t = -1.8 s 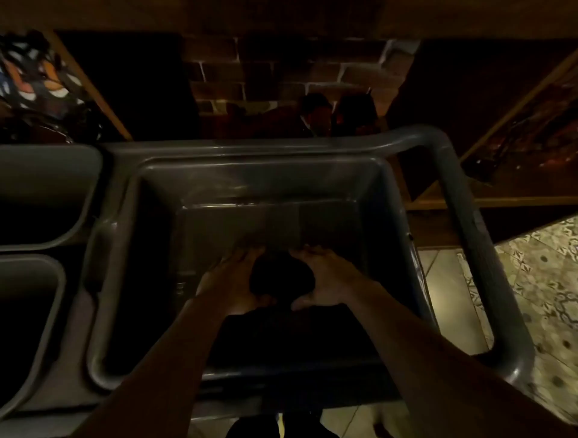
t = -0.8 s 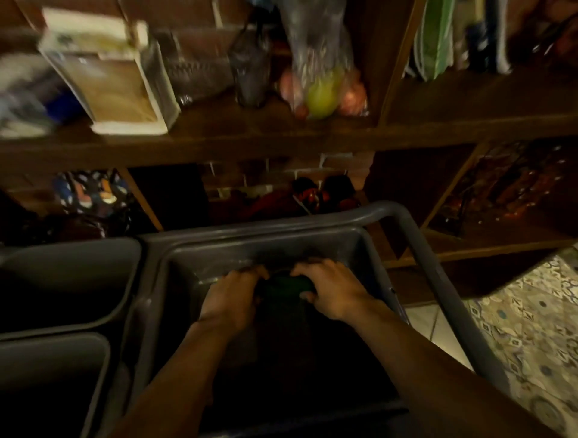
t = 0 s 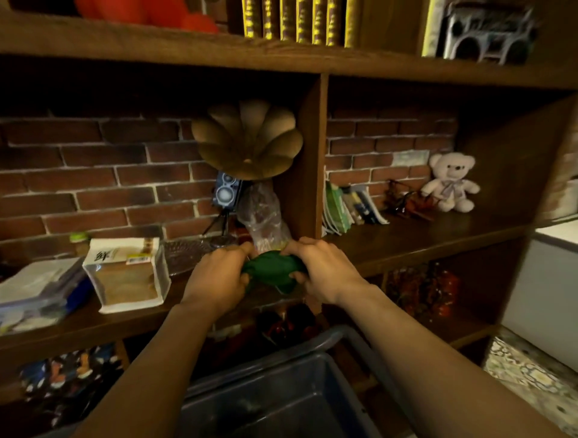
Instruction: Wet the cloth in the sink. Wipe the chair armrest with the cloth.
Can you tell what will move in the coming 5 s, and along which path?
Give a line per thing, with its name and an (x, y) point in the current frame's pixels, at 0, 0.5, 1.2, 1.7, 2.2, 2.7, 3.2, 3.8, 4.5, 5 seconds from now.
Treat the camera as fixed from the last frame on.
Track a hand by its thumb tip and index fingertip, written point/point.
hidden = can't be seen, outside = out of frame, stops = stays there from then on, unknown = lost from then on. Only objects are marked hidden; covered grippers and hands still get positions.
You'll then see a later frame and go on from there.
green cloth: (273, 269) (429, 262) outside outside outside outside outside outside outside outside
left hand: (248, 275)/(255, 257) (396, 259)/(409, 240) outside outside outside outside outside outside outside outside
right hand: (295, 274)/(281, 255) (455, 276)/(441, 250) outside outside outside outside outside outside outside outside

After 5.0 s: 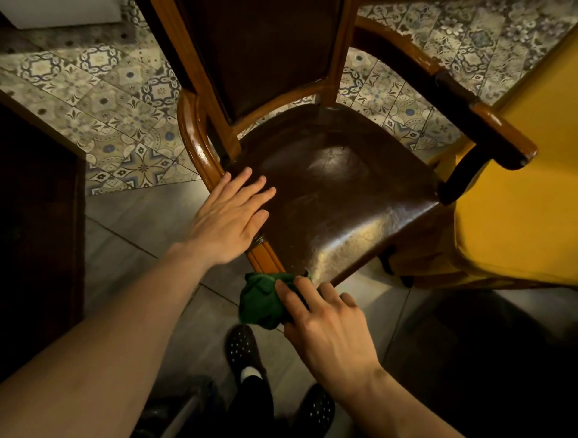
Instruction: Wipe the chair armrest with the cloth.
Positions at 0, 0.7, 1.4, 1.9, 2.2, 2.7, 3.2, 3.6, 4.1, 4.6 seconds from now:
green cloth: (266, 299) (333, 335) outside (498, 29) (435, 72) (439, 70) (427, 67) (407, 55) (497, 15) (499, 101)
left hand: (266, 207)/(273, 184) (292, 239)/(298, 202) outside (478, 39)/(497, 10) (424, 85)/(425, 68) (417, 31)/(416, 22) (420, 11)/(415, 9) (420, 7)/(415, 11) (417, 26)/(414, 15) (490, 85)/(492, 73)
right hand: (287, 332)/(285, 288) (349, 341)/(343, 296) outside (511, 51)/(508, 11) (442, 81)/(436, 61) (441, 75)/(441, 61) (429, 61)/(424, 51) (412, 37)/(407, 33) (508, 10)/(512, 5) (485, 113)/(493, 94)

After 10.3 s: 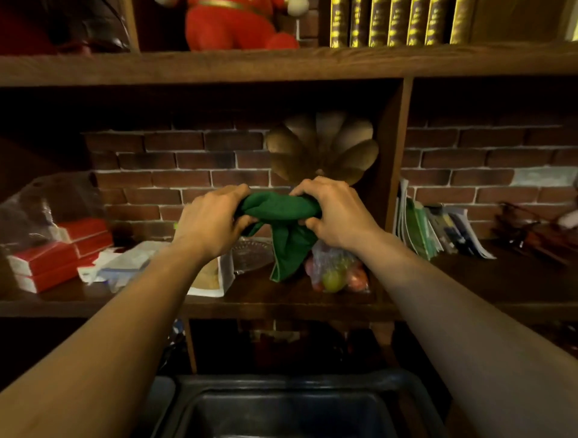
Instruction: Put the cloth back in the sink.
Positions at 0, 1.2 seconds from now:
green cloth: (282, 219) outside
left hand: (256, 217)/(249, 205) outside
right hand: (300, 223)/(289, 196) outside

